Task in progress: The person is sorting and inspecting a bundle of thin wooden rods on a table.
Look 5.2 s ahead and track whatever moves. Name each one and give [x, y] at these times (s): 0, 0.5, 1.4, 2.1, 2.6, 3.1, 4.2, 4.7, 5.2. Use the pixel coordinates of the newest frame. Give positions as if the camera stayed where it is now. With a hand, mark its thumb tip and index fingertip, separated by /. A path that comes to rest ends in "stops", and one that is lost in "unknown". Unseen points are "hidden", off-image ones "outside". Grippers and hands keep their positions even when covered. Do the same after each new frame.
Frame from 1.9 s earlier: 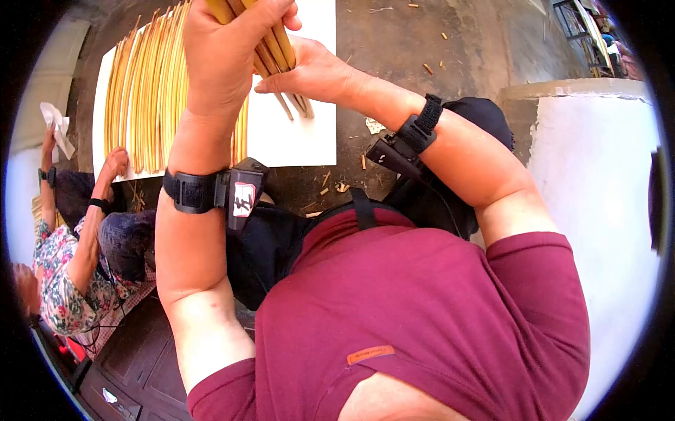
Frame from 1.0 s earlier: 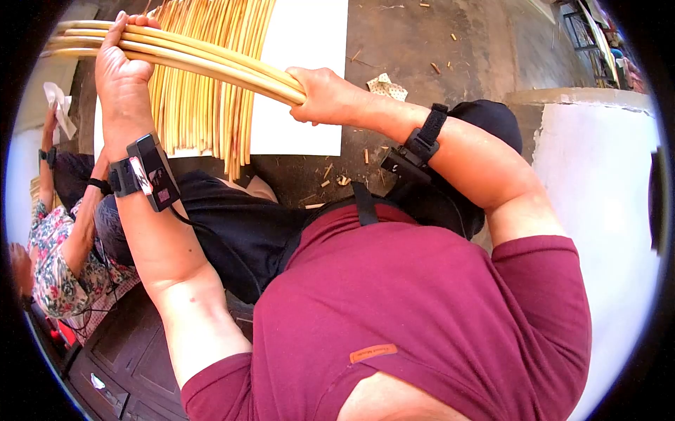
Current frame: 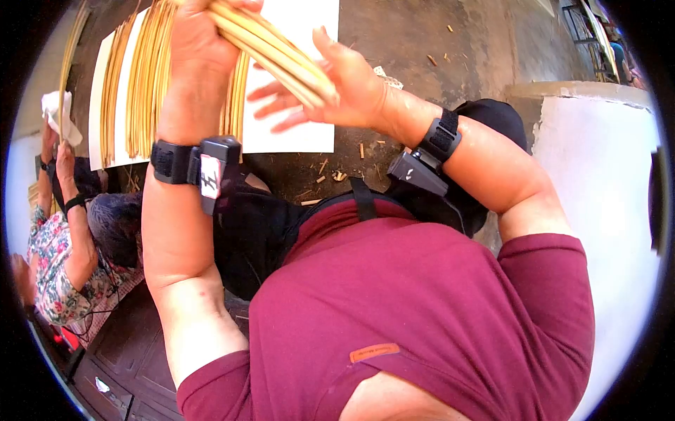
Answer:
bundle of thin wooden rods: [237, 26] [244, 16] [232, 20] [198, 26] [210, 35] [214, 37] [205, 39] [335, 16] [358, 28]
left hand: outside outside outside outside outside outside outside [357, 61]/[366, 58] [356, 95]/[362, 75]
right hand: [319, 20]/[258, 72] [331, 8]/[288, 33] [281, 101]/[288, 93] [279, 95]/[283, 69] [284, 119]/[285, 107] [302, 125]/[297, 123] [263, 131]/[252, 94] outside outside

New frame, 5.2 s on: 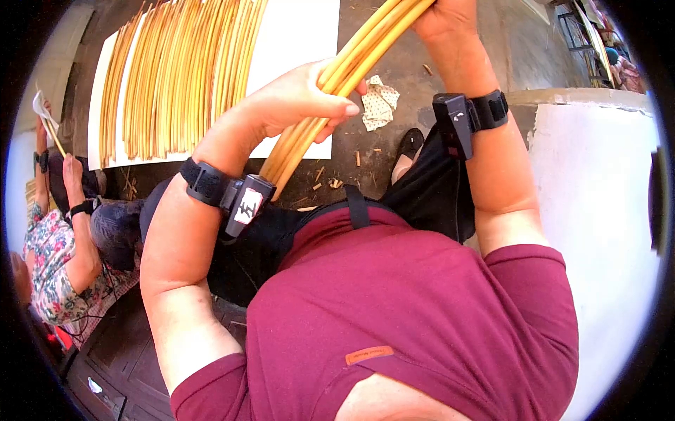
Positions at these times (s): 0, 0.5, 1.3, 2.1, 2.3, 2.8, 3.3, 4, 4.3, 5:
bundle of thin wooden rods: [364, 47] [357, 38] [367, 42] [279, 43] [263, 17] [306, 6] [309, 21] [302, 48] [283, 43] [285, 36]
thin wooden rod: hidden hidden hidden hidden hidden hidden [333, 7] [344, 8] [341, 8] [279, 46]
left hand: [361, 112]/[367, 91] [339, 84]/[330, 50] [360, 124]/[373, 101] [297, 30]/[303, 35] [281, 3]/[287, 7] [311, 4]/[317, 12] [310, 13]/[313, 23] [315, 54]/[313, 52] [288, 77]/[258, 54] outside
right hand: outside outside outside [312, 11]/[302, 26] [279, 40]/[286, 83] [312, 24]/[316, 59] [319, 44]/[330, 71] [329, 46]/[331, 70] [327, 49]/[334, 73] [315, 125]/[326, 138]

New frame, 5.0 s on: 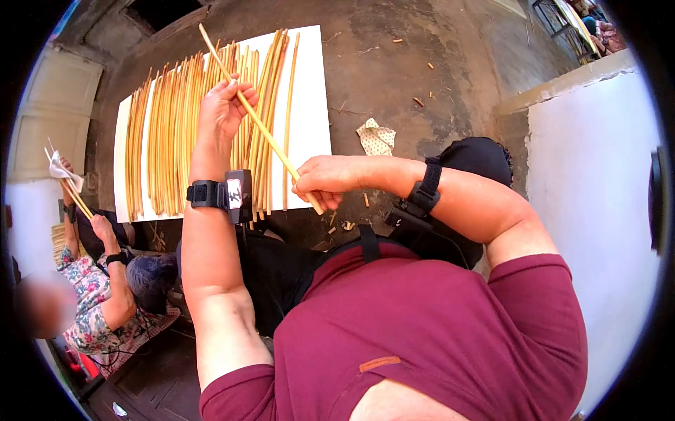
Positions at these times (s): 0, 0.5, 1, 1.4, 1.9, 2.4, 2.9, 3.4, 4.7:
thin wooden rod: [260, 124] [326, 86] [317, 95] [256, 115] [259, 139] [262, 160] [241, 128] [219, 125] [235, 127]
thin wooden rod: [289, 118] [303, 120] [277, 111] hidden hidden hidden hidden hidden hidden
left hand: [233, 77]/[239, 74] [310, 118]/[312, 100] [294, 134]/[286, 112] [192, 61]/[192, 54] [193, 74]/[192, 68] [169, 88]/[170, 82] [138, 101]/[156, 95] [132, 124]/[153, 115] [128, 144]/[151, 130]
right hand: [298, 188]/[309, 198] [319, 81]/[309, 85] [321, 97]/[309, 109] [289, 137]/[289, 153] [290, 156]/[283, 179] [303, 184]/[299, 203] [305, 147]/[310, 150] [303, 137]/[310, 136] [314, 126]/[316, 116]

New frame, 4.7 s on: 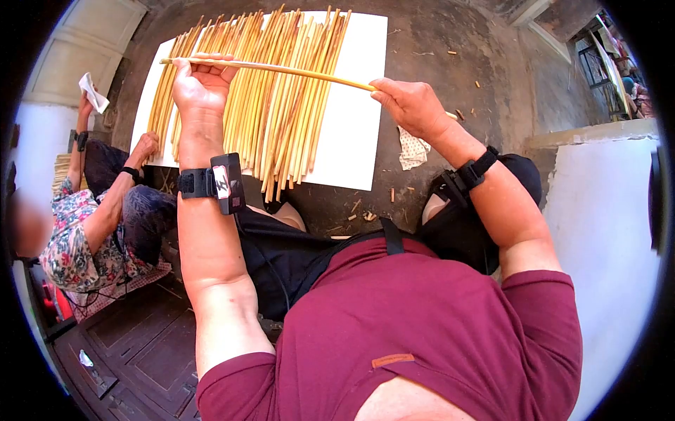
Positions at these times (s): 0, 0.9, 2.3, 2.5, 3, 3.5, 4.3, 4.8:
thin wooden rod: [295, 72] [380, 120] [383, 102] [383, 107] [372, 140] [373, 114] [349, 99] [358, 162]
thin wooden rod: hidden hidden hidden hidden [323, 89] [324, 77] [343, 79] [342, 75]
left hand: [172, 60]/[203, 52] [312, 42]/[315, 40] [348, 76]/[341, 70] [315, 104]/[312, 107] [314, 137]/[301, 135] [321, 125]/[315, 130] [342, 115]/[340, 122] [342, 101]/[337, 110]
right hand: [374, 92]/[377, 85] [363, 101]/[341, 108] [363, 97]/[365, 87] [362, 110]/[362, 91] [348, 155]/[349, 148] [361, 141]/[358, 134] [349, 135]/[345, 129] [345, 116]/[348, 115]

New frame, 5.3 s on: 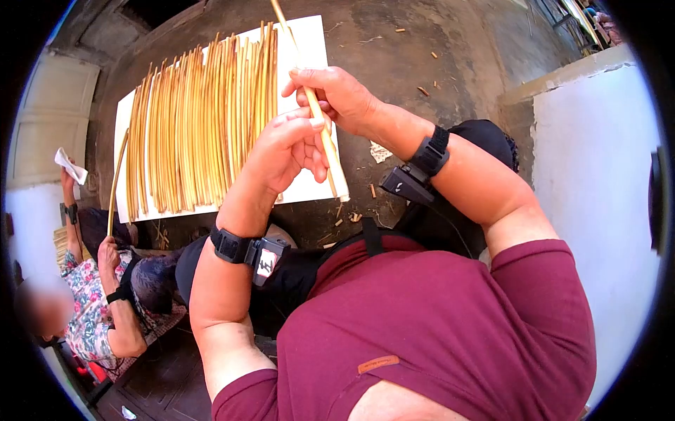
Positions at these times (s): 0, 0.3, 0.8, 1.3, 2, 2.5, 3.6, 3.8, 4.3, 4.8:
thin wooden rod: [310, 93] [311, 86] [314, 83] [320, 83] [340, 100] [342, 108] [296, 98] [271, 109] [260, 118] [286, 100]
left hand: [316, 114]/[327, 119] [304, 102]/[322, 111] [307, 88]/[332, 96] [317, 94]/[345, 97] [340, 121]/[376, 131] [346, 124]/[381, 139] [291, 59]/[285, 59] [244, 63]/[244, 57] [202, 64]/[213, 59] [283, 66]/[288, 64]
right hand: [295, 71]/[288, 92] [305, 62]/[301, 83] [304, 57]/[298, 78] [313, 53]/[302, 73] [326, 65]/[319, 81] [321, 67]/[315, 87] [308, 105]/[309, 135] [310, 126]/[318, 153] [300, 136]/[310, 157] [300, 103]/[305, 133]

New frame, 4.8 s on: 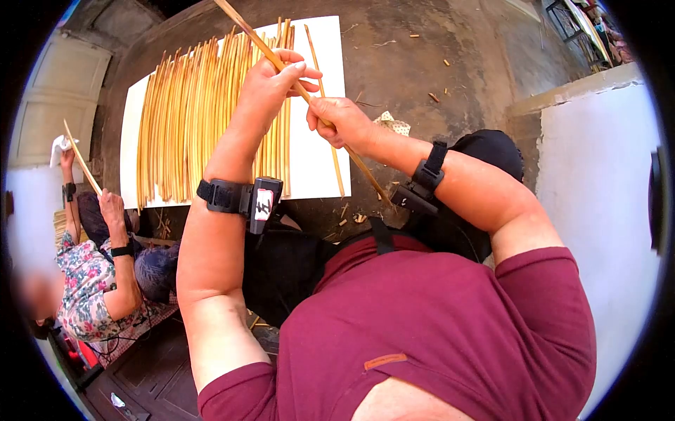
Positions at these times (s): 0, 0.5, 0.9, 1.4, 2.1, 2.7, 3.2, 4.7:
thin wooden rod: [301, 89] [325, 136] [339, 115] [368, 100] [364, 92] [372, 103] [361, 104] [319, 109]
left hand: [300, 57]/[304, 56] [261, 52]/[278, 46] [305, 73]/[294, 58] [295, 63]/[283, 56] [284, 102]/[270, 103] [284, 113]/[274, 115] [304, 112]/[283, 116] [289, 114]/[280, 112]
right hand: [313, 94]/[316, 123] [307, 110]/[309, 139] [323, 91]/[330, 124] [327, 90]/[342, 98] [319, 95]/[337, 94] [324, 108]/[339, 105] [326, 108]/[337, 105] [342, 100]/[353, 100]

